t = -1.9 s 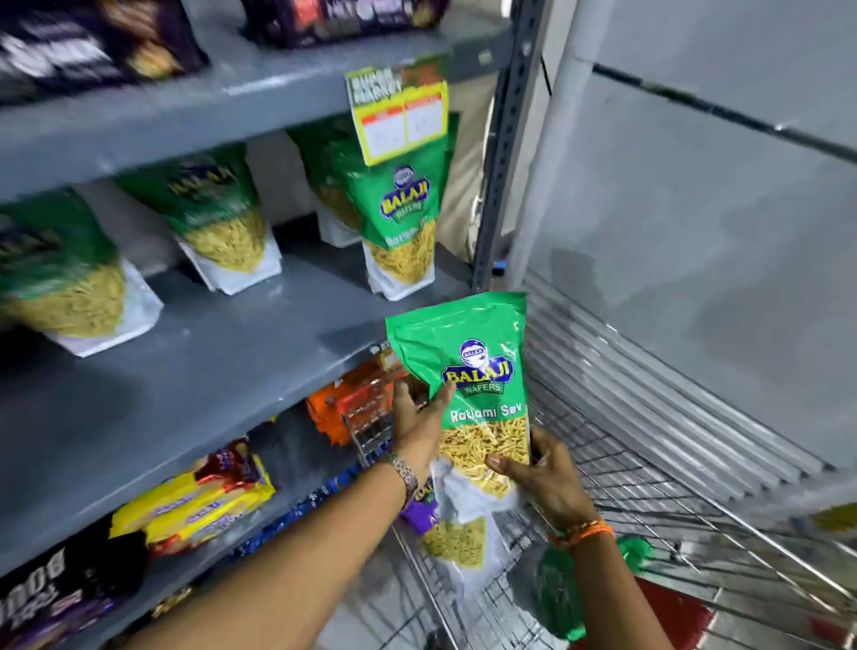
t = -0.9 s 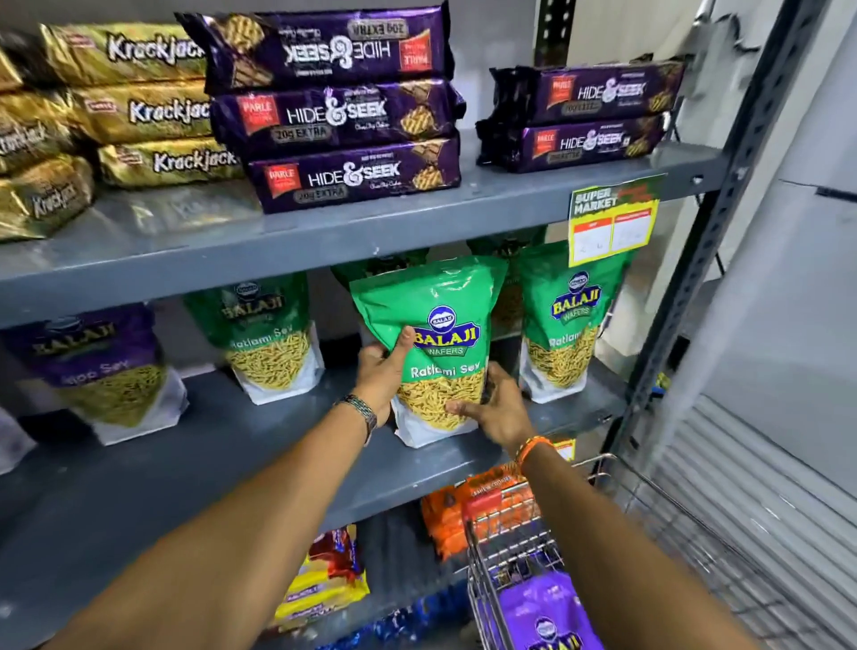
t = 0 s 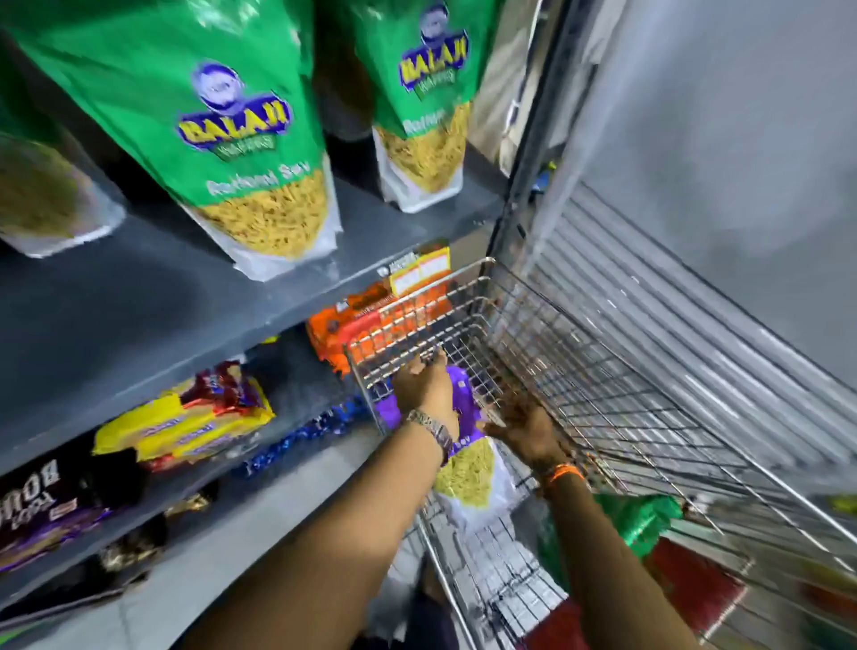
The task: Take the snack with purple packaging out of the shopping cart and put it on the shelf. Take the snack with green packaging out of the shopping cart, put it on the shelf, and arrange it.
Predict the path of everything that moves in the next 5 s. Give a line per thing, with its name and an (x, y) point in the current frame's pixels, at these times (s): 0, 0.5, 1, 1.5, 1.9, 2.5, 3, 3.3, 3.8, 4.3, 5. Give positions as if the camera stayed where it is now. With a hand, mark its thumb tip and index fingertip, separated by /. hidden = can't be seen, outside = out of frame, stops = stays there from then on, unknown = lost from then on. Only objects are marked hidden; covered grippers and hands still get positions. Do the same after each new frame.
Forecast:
purple Balaji Aloo Sev pouch: (459, 445) (455, 437) (470, 436) (507, 387) (306, 362) outside outside outside outside stops
right hand: (484, 435)/(506, 413) (460, 471)/(475, 458) (475, 470)/(482, 458) (510, 428)/(512, 411) (356, 412)/(359, 374) outside outside outside (121, 362)/(117, 294) (705, 532)/(670, 468) (657, 522)/(633, 495)

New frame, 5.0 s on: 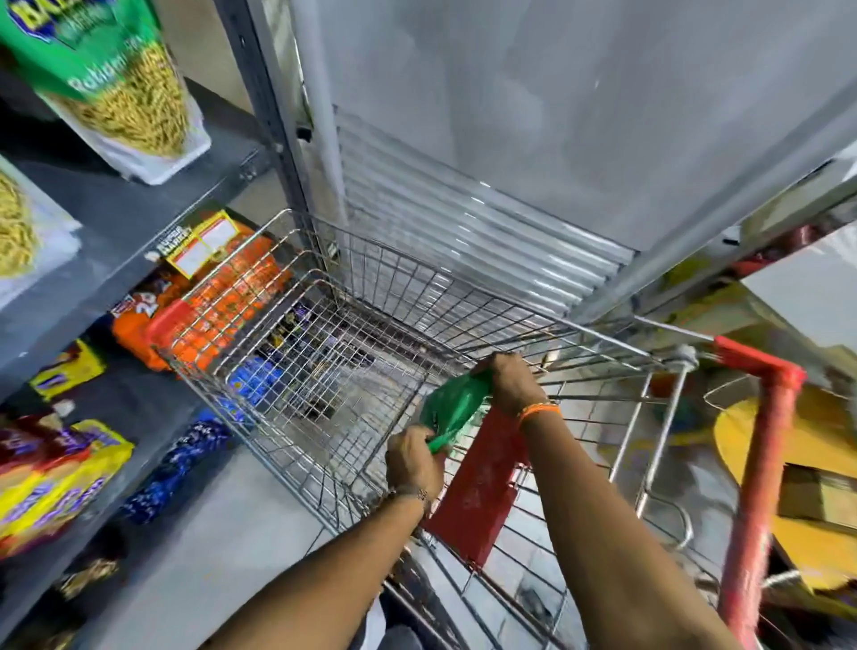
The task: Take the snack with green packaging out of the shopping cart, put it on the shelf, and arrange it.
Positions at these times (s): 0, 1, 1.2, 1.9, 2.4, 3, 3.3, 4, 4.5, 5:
green Balaji Ratlami Sev pouch: (20, 228) (20, 228) (20, 228) (20, 228) (20, 228) (20, 228) outside outside outside outside
green Balaji Ratlami Sev pouch: (453, 407) (337, 308) (284, 303) outside outside outside outside outside outside outside
left hand: (441, 443)/(429, 435) (250, 232)/(243, 218) (174, 219)/(155, 207) unknown
right hand: (492, 385)/(473, 372) (369, 389)/(358, 340) (339, 388)/(327, 336) outside outside outside outside outside outside outside

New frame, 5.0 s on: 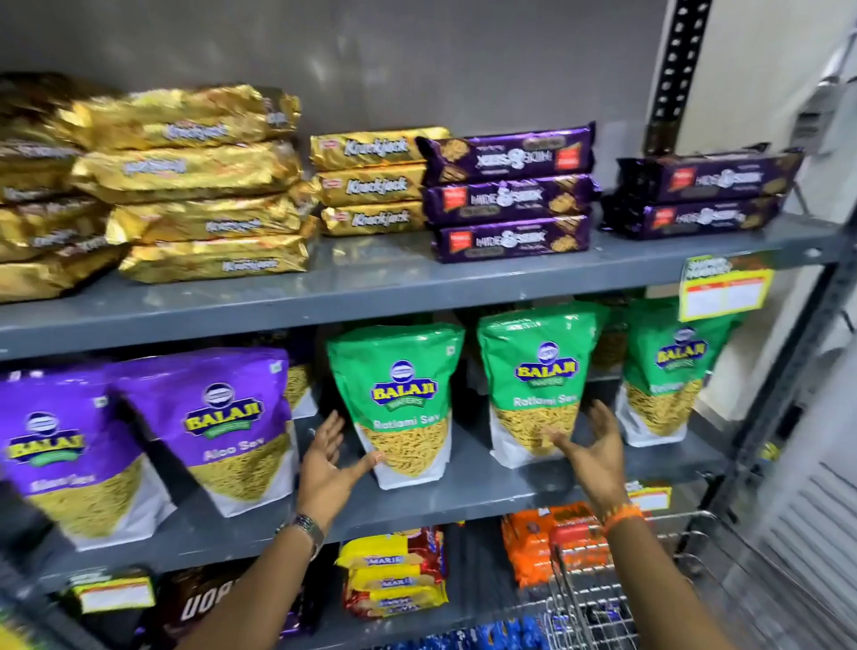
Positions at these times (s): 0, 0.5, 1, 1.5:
purple Balaji Aloo Sev pouch: (225, 429) (225, 429) (245, 422) (246, 422)
left hand: (372, 460)/(341, 421) (212, 497)/(182, 480) (230, 480)/(215, 455) (233, 478)/(219, 455)
right hand: (552, 438)/(587, 410) (286, 486)/(319, 435) (281, 462)/(291, 433) (285, 458)/(291, 434)

